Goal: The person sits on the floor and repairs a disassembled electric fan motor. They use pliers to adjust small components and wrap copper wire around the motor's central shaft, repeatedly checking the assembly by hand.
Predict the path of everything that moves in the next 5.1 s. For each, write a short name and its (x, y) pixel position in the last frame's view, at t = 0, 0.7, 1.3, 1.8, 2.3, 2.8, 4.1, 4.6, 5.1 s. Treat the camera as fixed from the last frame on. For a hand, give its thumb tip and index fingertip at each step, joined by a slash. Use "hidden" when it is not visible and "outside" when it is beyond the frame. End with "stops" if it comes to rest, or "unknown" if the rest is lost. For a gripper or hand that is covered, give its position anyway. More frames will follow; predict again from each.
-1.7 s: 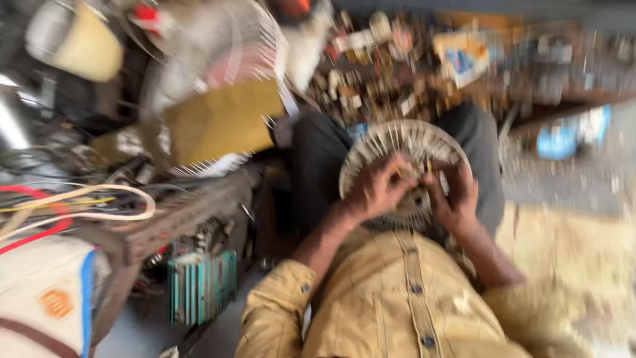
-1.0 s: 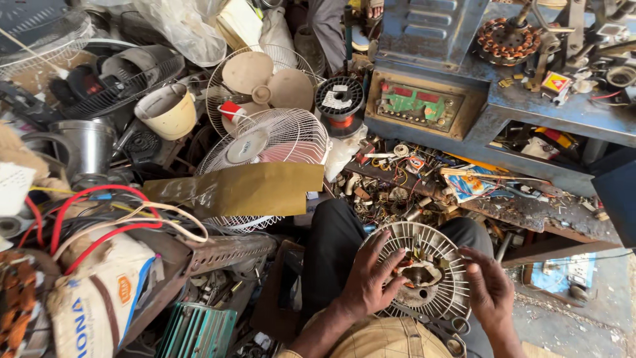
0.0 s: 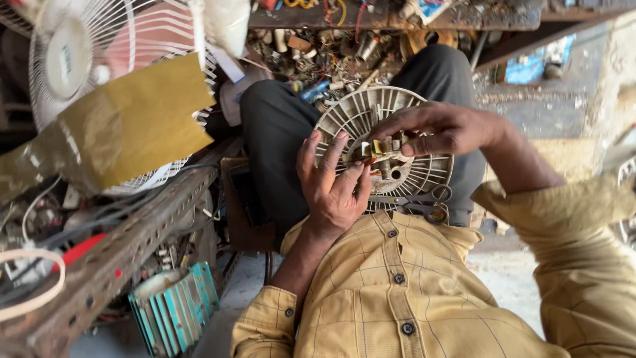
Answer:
left hand: (367, 166)/(357, 167) (390, 129)/(391, 122) (391, 122)/(382, 113) (387, 110)/(386, 106) (384, 168)/(383, 157) (399, 176)/(403, 160) (386, 142)/(385, 133) (390, 135)/(390, 124) (391, 137)/(394, 124)
right hand: (405, 153)/(374, 139) (412, 198)/(412, 193) (403, 169)/(396, 165) (409, 94)/(412, 91) (409, 108)/(409, 102) (436, 149)/(433, 144) (410, 137)/(413, 128) (398, 133)/(410, 118) (398, 140)/(414, 118)

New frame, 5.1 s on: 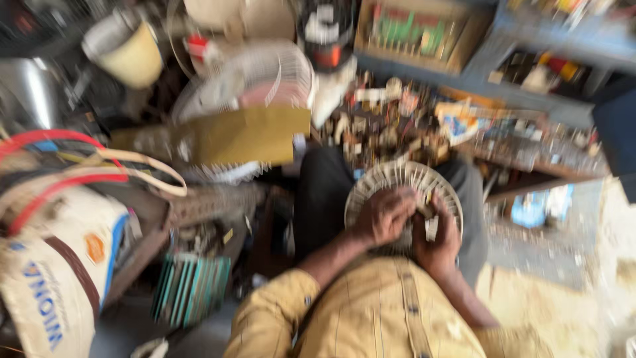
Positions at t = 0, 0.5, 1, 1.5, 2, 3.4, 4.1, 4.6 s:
left hand: (412, 209)/(418, 199) (390, 226)/(392, 205) (395, 209)/(387, 208) (344, 174)/(346, 166) (344, 176)/(339, 176) (263, 169)/(253, 173) (309, 168)/(228, 144) (297, 157)/(234, 145)
right hand: (417, 217)/(433, 200) (450, 237)/(494, 211) (465, 212)/(478, 203) (439, 164)/(475, 152) (458, 159)/(468, 156) (460, 159)/(466, 157) (458, 159)/(482, 143) (458, 164)/(481, 145)

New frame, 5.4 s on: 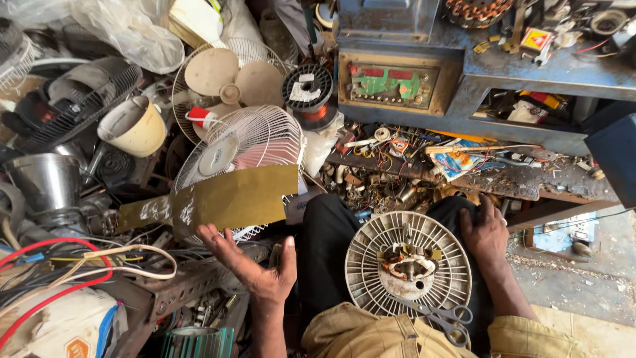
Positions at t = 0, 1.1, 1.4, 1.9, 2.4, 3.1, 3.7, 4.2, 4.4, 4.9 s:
left hand: (288, 241)/(213, 236) (271, 233)/(231, 225) (263, 232)/(263, 232) (173, 293)/(166, 203) (217, 243)/(170, 211) (252, 227)/(171, 234) (280, 224)/(215, 234) (362, 257)/(353, 225) (404, 273)/(405, 255) (407, 277)/(406, 267)
right hand: (460, 204)/(483, 185) (463, 202)/(472, 196) (461, 200)/(471, 195) (463, 201)/(471, 195) (463, 202)/(472, 195) (463, 201)/(472, 195) (461, 199)/(472, 198) (446, 220)/(446, 204) (432, 262)/(414, 245) (432, 272)/(420, 269)

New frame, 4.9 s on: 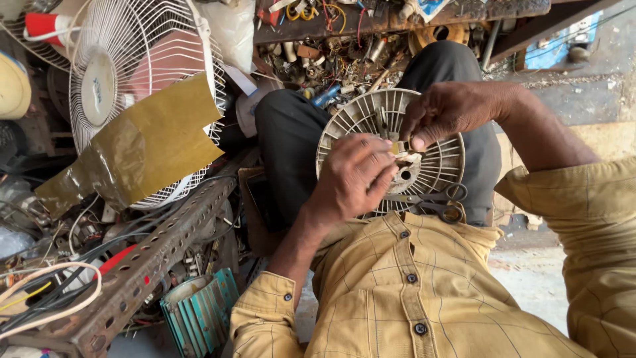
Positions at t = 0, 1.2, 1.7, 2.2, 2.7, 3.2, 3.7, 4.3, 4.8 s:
left hand: (391, 169)/(389, 159) (411, 140)/(398, 109) (394, 115)/(392, 112) (406, 126)/(398, 120) (407, 112)/(390, 105) (385, 133)/(381, 131) (396, 173)/(399, 164) (382, 160)/(382, 155) (400, 175)/(400, 166)
right hand: (418, 148)/(404, 146) (434, 197)/(420, 188) (422, 177)/(414, 178) (415, 151)/(423, 156) (412, 88)/(414, 91) (414, 89)/(422, 92) (421, 118)/(423, 112) (412, 106)/(415, 97) (430, 122)/(431, 113)

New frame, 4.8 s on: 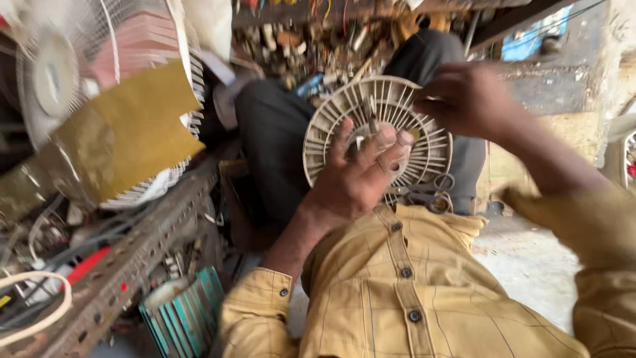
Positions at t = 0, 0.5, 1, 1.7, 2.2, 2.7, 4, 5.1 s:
left hand: (389, 168)/(389, 158) (392, 155)/(391, 143) (401, 125)/(402, 101) (385, 154)/(387, 142) (380, 163)/(362, 128) (384, 174)/(372, 153) (382, 158)/(375, 142) (387, 110)/(382, 104)
right hand: (416, 112)/(417, 104) (432, 153)/(425, 146) (421, 167)/(422, 168) (418, 113)/(427, 114) (418, 136)/(424, 112) (393, 161)/(405, 153) (399, 137)/(380, 136) (398, 102)/(395, 99)

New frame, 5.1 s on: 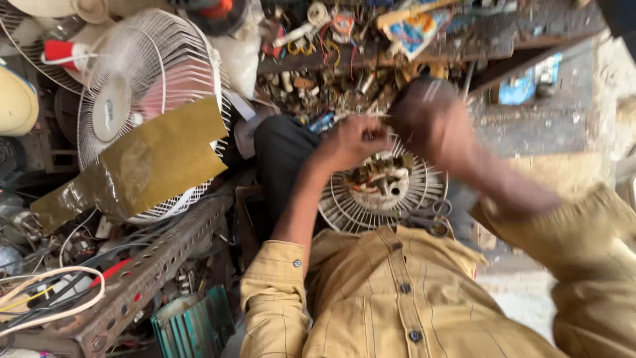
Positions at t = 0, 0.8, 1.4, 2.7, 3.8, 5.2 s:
fan motor with round white grille: (383, 177) (382, 174) (381, 174) (384, 177) (381, 172) (390, 155)
left hand: (389, 142)/(384, 137) (385, 142)/(388, 135) (388, 143)/(385, 138) (388, 132)/(379, 132) (373, 184)/(378, 180) (321, 148)/(318, 146)
right hand: (400, 136)/(397, 134) (415, 211)/(418, 211) (417, 183)/(420, 186) (404, 122)/(396, 123) (405, 131)/(406, 126) (448, 127)/(451, 117)

